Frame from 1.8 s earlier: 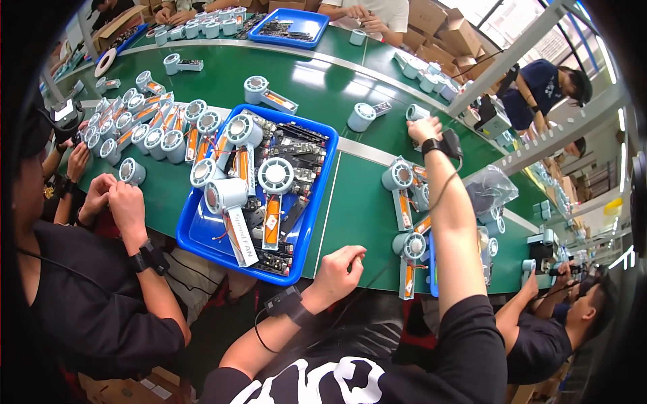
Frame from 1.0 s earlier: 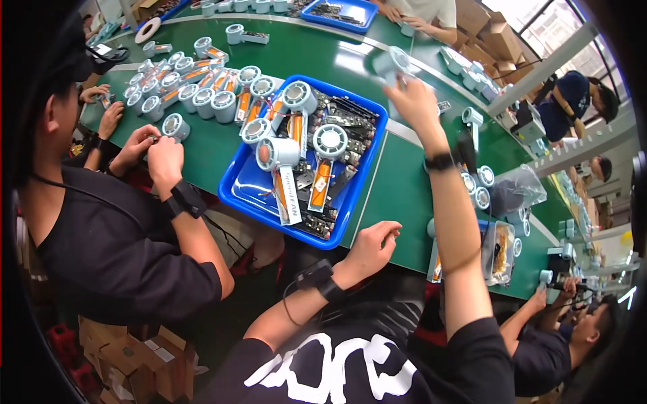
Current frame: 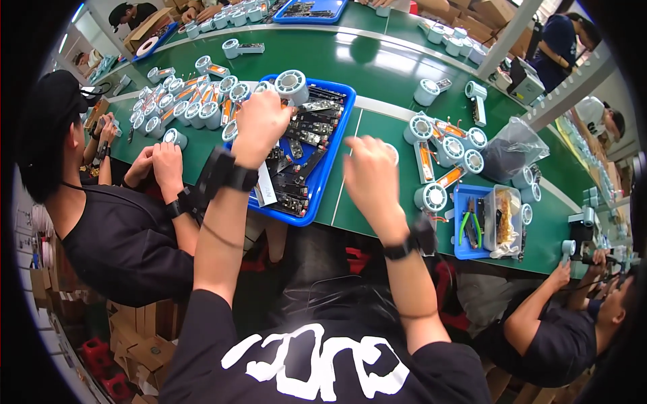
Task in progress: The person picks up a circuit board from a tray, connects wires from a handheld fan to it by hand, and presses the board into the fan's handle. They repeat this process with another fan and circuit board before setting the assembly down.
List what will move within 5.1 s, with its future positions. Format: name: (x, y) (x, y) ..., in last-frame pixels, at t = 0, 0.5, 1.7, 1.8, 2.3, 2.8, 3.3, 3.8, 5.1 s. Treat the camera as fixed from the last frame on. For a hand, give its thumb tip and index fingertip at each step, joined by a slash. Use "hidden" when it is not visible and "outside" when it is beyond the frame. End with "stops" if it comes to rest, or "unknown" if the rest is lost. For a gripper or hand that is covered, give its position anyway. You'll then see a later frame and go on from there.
light blue handheld fan with open handle and orange battery: (285, 99) (297, 106) stops
narrow black circuit board: hidden hidden (359, 201) (358, 196) (363, 180) (367, 180) stops
left hand: (292, 108)/(275, 108) (302, 111)/(285, 107) (359, 197)/(360, 185) (358, 188)/(359, 179) (363, 174)/(364, 166) (368, 179)/(367, 169) (368, 173)/(367, 165) (373, 176)/(370, 166) (367, 180)/(368, 177)
right hand: (344, 161)/(351, 147) (334, 133)/(338, 131) (386, 191)/(385, 183) (379, 180)/(375, 173) (374, 172)/(373, 165) (376, 172)/(374, 167) (374, 171)/(374, 164) (378, 170)/(379, 164) (373, 181)/(374, 170)

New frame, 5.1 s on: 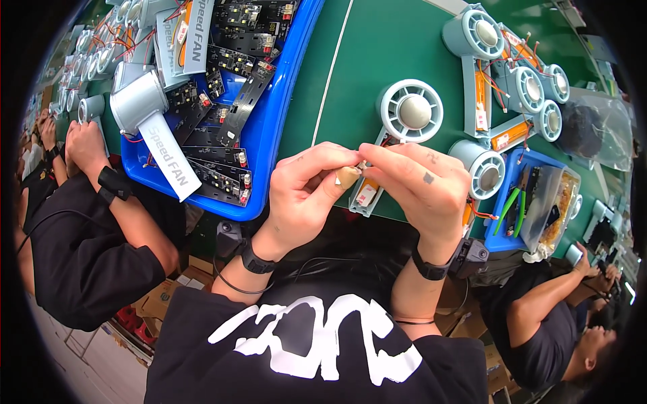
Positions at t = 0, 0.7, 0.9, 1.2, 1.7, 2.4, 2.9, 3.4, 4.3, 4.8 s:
narrow black circuit board: (356, 172) (361, 183) (345, 225) (420, 235) (431, 220) (436, 191) (421, 183) (410, 187) (431, 171) (426, 188)
left hand: (351, 174)/(356, 161) (355, 185)/(367, 171) (340, 209)/(358, 189) (339, 205)/(360, 188) (387, 197)/(407, 190) (401, 174)/(419, 170) (388, 170)/(401, 165) (383, 178)/(391, 169) (368, 173)/(368, 156) (380, 181)/(392, 174)
right hand: (367, 171)/(371, 151) (370, 185)/(381, 164) (368, 237)/(399, 213) (398, 243)/(423, 207) (431, 221)/(435, 180) (413, 193)/(438, 173) (401, 187)/(420, 168) (393, 191)/(406, 168) (399, 176)/(417, 131) (405, 179)/(421, 160)

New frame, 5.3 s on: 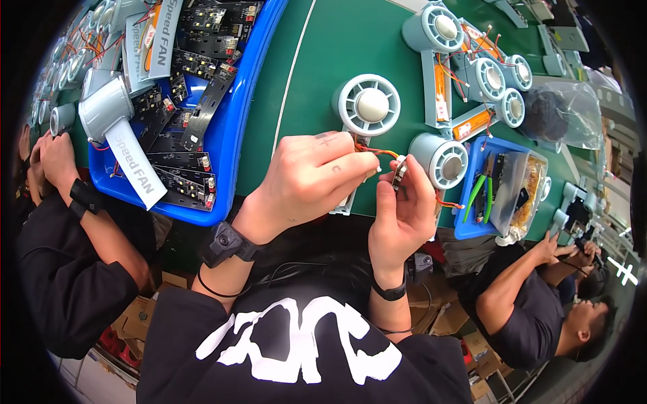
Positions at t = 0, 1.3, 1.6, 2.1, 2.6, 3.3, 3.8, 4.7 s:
narrow black circuit board: (398, 177) (390, 175) (387, 176) (383, 180) (390, 183) (388, 182) stops
left hand: (362, 168)/(369, 159) (361, 167)/(377, 150) (357, 177)/(373, 153) (355, 172)/(375, 162) (365, 172)/(382, 166) (363, 169)/(381, 163) (357, 170)/(374, 166) (360, 174)/(376, 159)
right hand: (381, 180)/(414, 155) (385, 182)/(395, 156) (380, 184)/(388, 160) (379, 186)/(384, 163) (387, 191)/(392, 166) (383, 190)/(391, 162) (379, 189)/(383, 162) (369, 196)/(380, 169)

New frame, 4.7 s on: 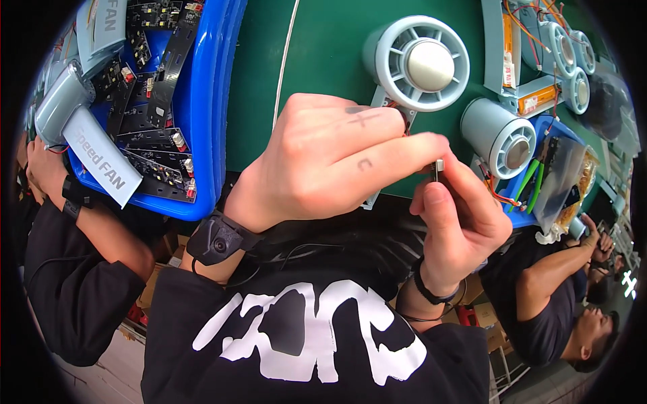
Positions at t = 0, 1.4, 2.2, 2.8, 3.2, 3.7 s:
light blue handheld fan with open handle and orange battery: (401, 101) (406, 118) (401, 114) (393, 122) (384, 135) (367, 125)
narrow black circuit board: (440, 180) (430, 208) (435, 187) (413, 228) (403, 236) (365, 231)
left hand: (403, 157)/(435, 142) (358, 138)/(401, 136) (370, 189)/(404, 153) (343, 209)/(384, 168) (329, 231)/(346, 184) (289, 227)/(335, 186)
right hand: (413, 191)/(435, 152) (460, 179)/(415, 156) (425, 193)/(443, 160) (401, 221)/(429, 191) (395, 224)/(429, 197) (357, 206)/(386, 191)

